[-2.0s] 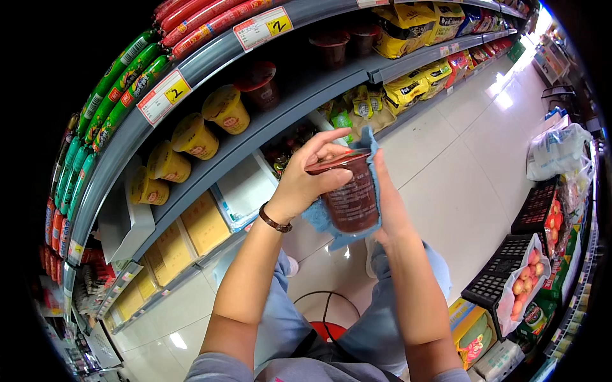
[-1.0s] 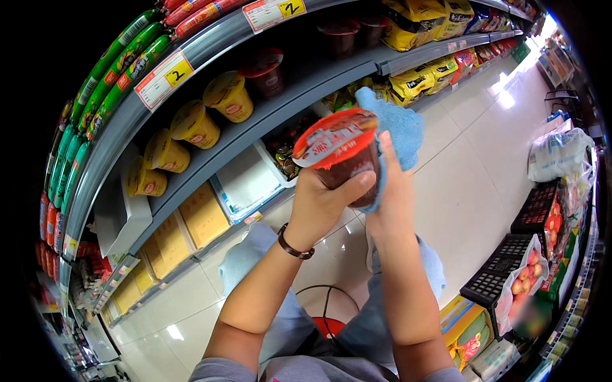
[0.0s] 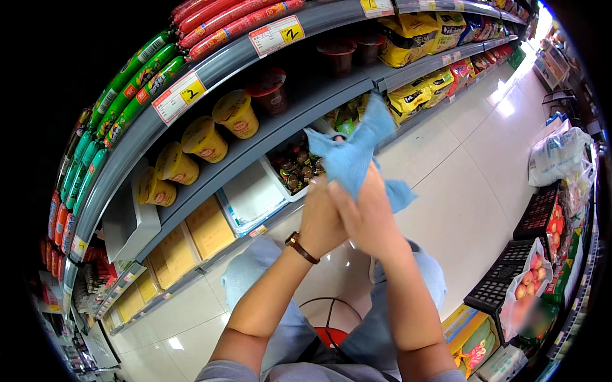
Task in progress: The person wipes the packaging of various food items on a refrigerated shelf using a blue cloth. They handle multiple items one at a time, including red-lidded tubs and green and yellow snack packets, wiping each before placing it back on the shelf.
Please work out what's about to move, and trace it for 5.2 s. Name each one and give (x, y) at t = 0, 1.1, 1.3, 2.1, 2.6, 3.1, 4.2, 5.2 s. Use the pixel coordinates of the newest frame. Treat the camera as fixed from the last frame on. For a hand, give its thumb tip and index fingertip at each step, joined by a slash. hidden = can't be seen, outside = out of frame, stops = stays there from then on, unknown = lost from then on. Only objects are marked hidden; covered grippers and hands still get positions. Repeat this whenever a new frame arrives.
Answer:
blue cloth: (356, 155) (363, 193) (364, 180) (373, 177) (371, 176) (368, 177) (427, 136) (384, 156)
red-lidded porridge tub: (339, 167) (347, 158) (332, 100) (305, 75) stops
red-lidded porridge tub: (337, 55) (337, 55) (337, 55) (337, 55) (337, 55) (337, 55) (359, 58) (339, 136)
left hand: (358, 210)/(356, 179) (352, 173)/(327, 130) (337, 116)/(311, 83) (312, 86)/(293, 61) (311, 88)/(291, 52) (282, 97)/(267, 79) (368, 60)/(352, 39) (347, 134)/(350, 130)
right hand: (333, 184)/(338, 162) (373, 162)/(359, 161) (381, 162)/(369, 159) (388, 158)/(375, 155) (385, 159)/(371, 154) (384, 159)/(370, 152) (458, 139)/(433, 123) (343, 187)/(349, 161)

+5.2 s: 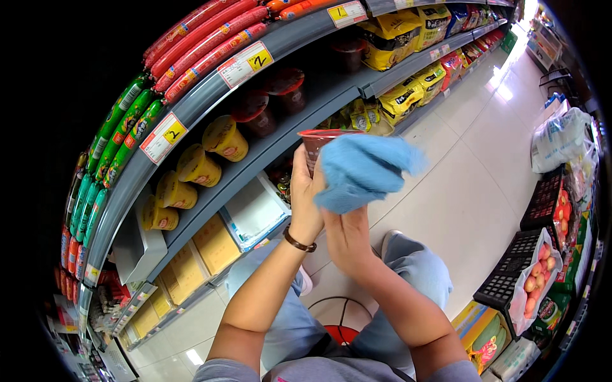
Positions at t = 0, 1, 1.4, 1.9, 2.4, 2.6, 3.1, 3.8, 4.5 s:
blue cloth: (365, 170) (396, 143) (349, 208) (362, 165) (359, 176) (368, 173) (335, 230) (393, 177) (404, 159)
red-lidded porridge tub: (320, 153) (355, 183) (325, 157) (335, 182) (344, 205) (338, 194) (344, 174) (333, 69) (315, 70)
left hand: (325, 152)/(331, 145) (360, 174)/(354, 158) (351, 178)/(296, 138) (356, 202)/(345, 169) (369, 226)/(352, 182) (362, 211)/(340, 175) (352, 165)/(329, 136) (341, 73)/(316, 54) (325, 72)/(298, 55)
right hand: (326, 205)/(330, 179) (387, 158)/(371, 151) (354, 180)/(337, 172) (344, 206)/(344, 187) (355, 182)/(361, 198) (365, 181)/(374, 195) (375, 176)/(346, 171) (405, 158)/(401, 155) (413, 142)/(408, 138)

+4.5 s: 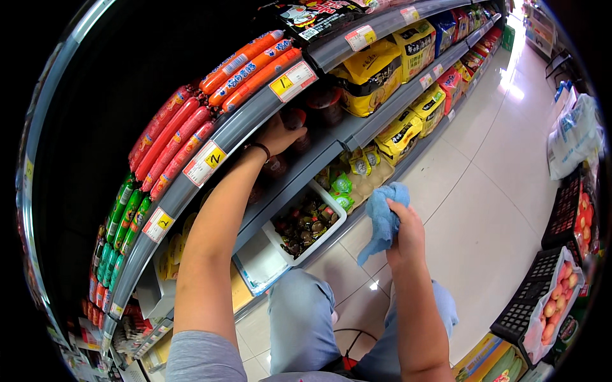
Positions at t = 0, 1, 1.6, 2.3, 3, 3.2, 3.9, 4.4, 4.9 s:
blue cloth: (382, 220) (381, 217) (400, 269) (344, 203) (379, 222) (398, 222) (355, 271) (344, 213) (382, 241)
red-lidded porridge tub: (326, 106) (330, 104) (373, 235) (320, 190) (329, 217) (344, 225) (346, 219) (339, 217) (332, 231)
left hand: (306, 129)/(281, 114) (337, 101)/(318, 84) (371, 255)/(380, 197) (336, 210)/(338, 192) (301, 198)/(328, 195) (361, 230)/(347, 198) (366, 237)/(318, 197) (363, 244)/(360, 217) (347, 237)/(345, 201)
right hand: (391, 201)/(388, 196) (415, 182)/(392, 181) (405, 205)/(380, 202) (316, 247)/(332, 212) (337, 241)/(347, 210) (385, 235)/(372, 208) (374, 214)/(349, 214) (343, 248)/(339, 224) (385, 213)/(370, 223)

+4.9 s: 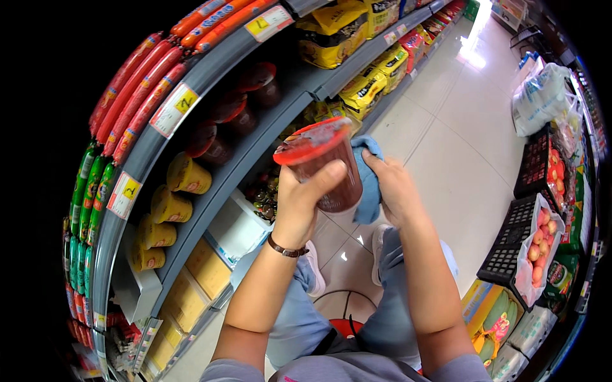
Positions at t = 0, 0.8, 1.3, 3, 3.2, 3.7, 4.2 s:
blue cloth: (368, 181) (355, 189) (363, 173) (362, 163) stops
red-lidded porridge tub: (261, 85) (261, 85) hidden (269, 80) stops
red-lidded porridge tub: (323, 164) (333, 156) (304, 58) (287, 62) (287, 62) (295, 63) (298, 57)
left hand: (342, 166)/(332, 134) (346, 177)/(317, 132) (311, 67)/(287, 45) (271, 83)/(249, 60) (277, 83)/(255, 55) (302, 62)/(287, 55) (304, 61)/(282, 48)
right hand: (369, 152)/(354, 165) (363, 144)/(344, 148) (369, 140)/(366, 149) (367, 132)/(362, 139) stops

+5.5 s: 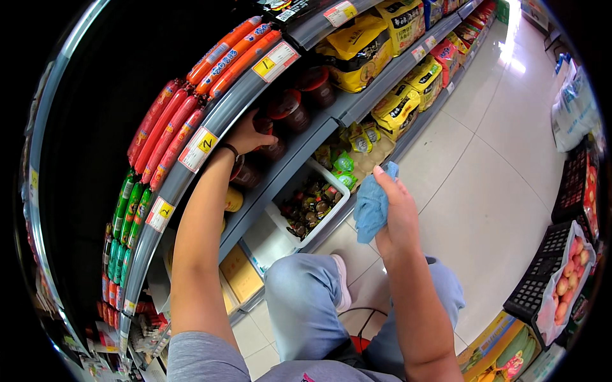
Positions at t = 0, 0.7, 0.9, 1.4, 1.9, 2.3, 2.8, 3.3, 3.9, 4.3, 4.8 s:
blue cloth: (372, 204) (368, 207) (369, 207) (364, 209) (360, 208) (365, 203) (363, 203) (364, 205) (373, 203) (365, 205) (367, 206)
left hand: (276, 140)/(257, 110) (251, 168)/(240, 137) (253, 168)/(239, 135) (245, 180)/(224, 143) (316, 103)/(286, 77) (319, 86)/(305, 85) (316, 82)/(295, 78) (300, 113)/(286, 94) (275, 145)/(255, 111) (279, 140)/(256, 108) (253, 162)/(244, 143)
right hand: (380, 169)/(377, 177) (377, 169)/(375, 176) (379, 170)/(373, 177) (371, 171)/(369, 178) (368, 174)/(364, 182) (371, 169)/(369, 176) (370, 168)/(367, 177) (370, 169)/(367, 176) (381, 166)/(377, 172) (374, 166)/(370, 173) (377, 168)/(373, 176)

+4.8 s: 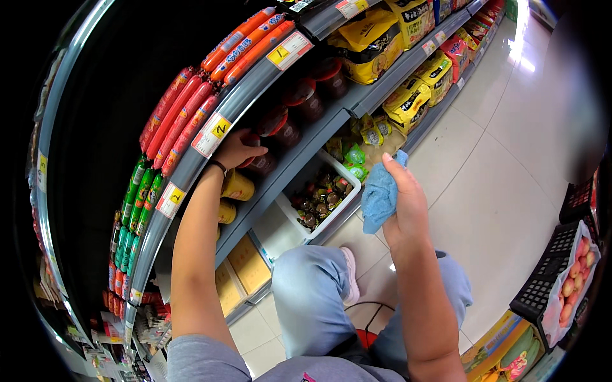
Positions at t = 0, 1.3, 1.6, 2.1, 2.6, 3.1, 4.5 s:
blue cloth: (380, 194) (369, 202) (370, 204) (368, 206) (367, 202) (354, 205) (370, 250)
left hand: (266, 152)/(257, 134) (248, 184)/(227, 154) (229, 207)/(215, 179) (232, 200)/(216, 180) (212, 228)/(193, 204) (212, 233)/(195, 209) (365, 244)/(373, 236)
right hand: (389, 155)/(386, 164) (378, 161)/(375, 168) (375, 161)/(375, 169) (371, 166)/(374, 173) (367, 163)/(372, 174) (352, 168)/(358, 178) (355, 261)/(366, 252)

